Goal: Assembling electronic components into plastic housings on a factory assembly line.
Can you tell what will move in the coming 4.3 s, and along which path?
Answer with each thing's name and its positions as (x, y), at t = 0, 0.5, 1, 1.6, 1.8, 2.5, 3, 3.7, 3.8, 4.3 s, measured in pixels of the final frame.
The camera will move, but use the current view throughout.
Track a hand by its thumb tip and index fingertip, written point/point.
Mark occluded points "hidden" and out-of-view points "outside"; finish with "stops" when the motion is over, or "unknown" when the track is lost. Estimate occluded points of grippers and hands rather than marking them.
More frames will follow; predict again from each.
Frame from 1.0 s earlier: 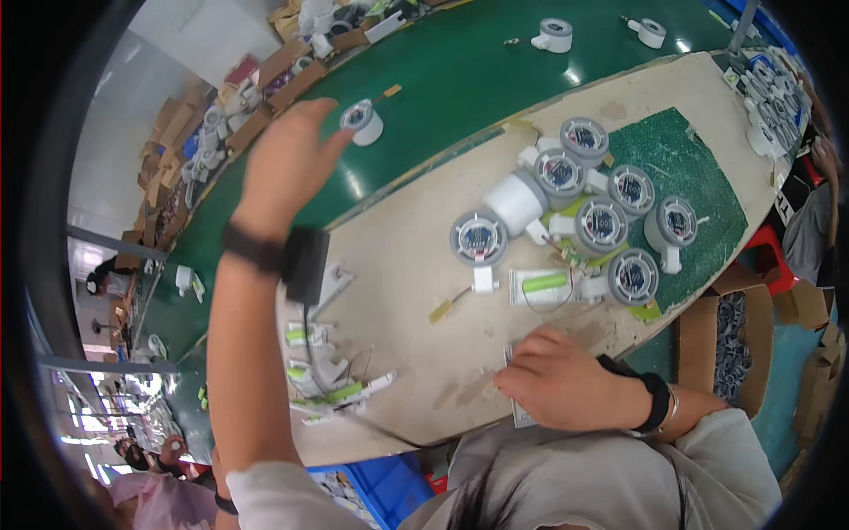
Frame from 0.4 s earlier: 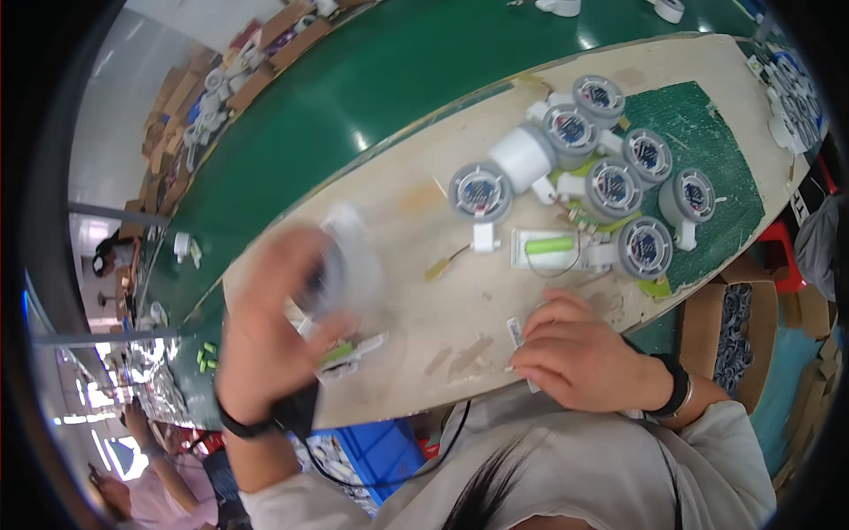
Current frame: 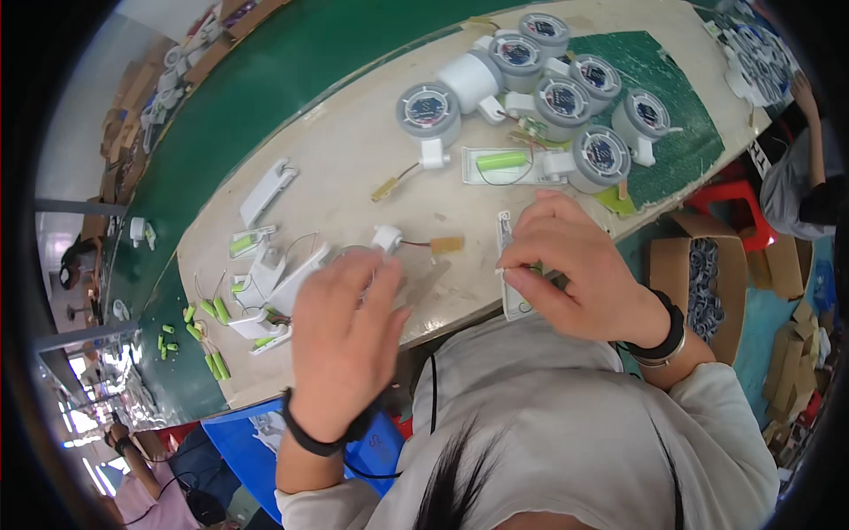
white and gray round fan head: (358, 265) (350, 283) (350, 284) (359, 280) (359, 280) (365, 295) (347, 333) outside outside outside
white handle housing with green battery: (515, 269) (488, 296) (416, 273) (438, 321) (449, 334) (445, 342) (425, 372) (380, 437) (385, 452) (386, 454)
left hand: (391, 315)/(392, 264) (415, 294)/(412, 274) (390, 307)/(384, 296) (418, 318)/(414, 302) (431, 323)/(422, 304) (431, 377)/(432, 356) (437, 407)/(435, 374) (418, 516)/(428, 482) (419, 524)/(430, 491) outside/(428, 498)
right hand: (515, 276)/(515, 270) (471, 292)/(467, 289) (425, 307)/(420, 302) (453, 310)/(438, 304) (457, 314)/(445, 307) (398, 318)/(347, 266) (387, 383)/(298, 282) (374, 454)/(239, 311) (370, 449)/(235, 307) (364, 452)/(224, 309)

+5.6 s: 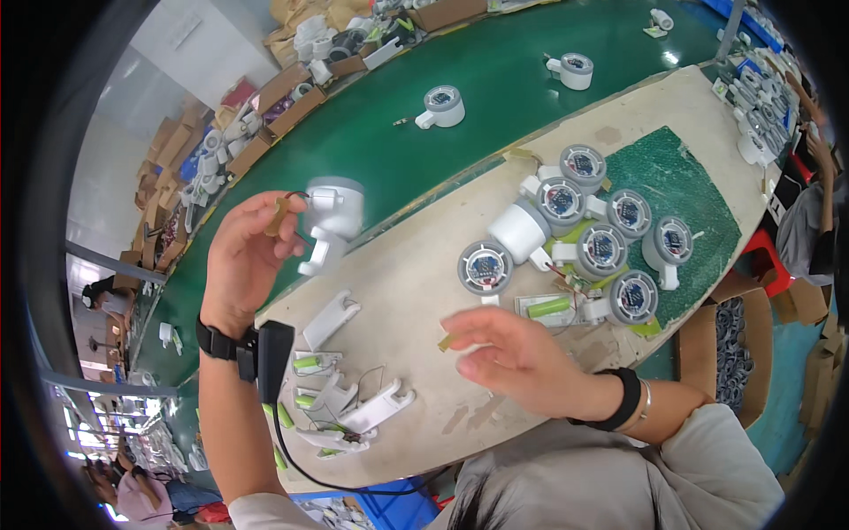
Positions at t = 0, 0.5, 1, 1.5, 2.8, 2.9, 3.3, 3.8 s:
white and gray round fan head: (333, 212) (436, 409) (465, 479) (470, 523) (346, 173) stops
white and gray round fan head: (443, 106) (443, 106) (443, 106) (443, 106) (443, 106) (443, 106) (427, 110) (444, 217)
left hand: (266, 208)/(299, 202) (341, 477)/(371, 452) outside/(375, 513) outside (310, 167)/(296, 141) (359, 153)/(347, 119) (418, 151)/(385, 106) (453, 246)/(410, 195)
right hand: (465, 363)/(452, 319) (461, 390)/(437, 318) (481, 513)/(451, 428) outside (625, 354)/(629, 339) (632, 334)/(636, 319) (634, 330)/(636, 312) (630, 347)/(633, 331)

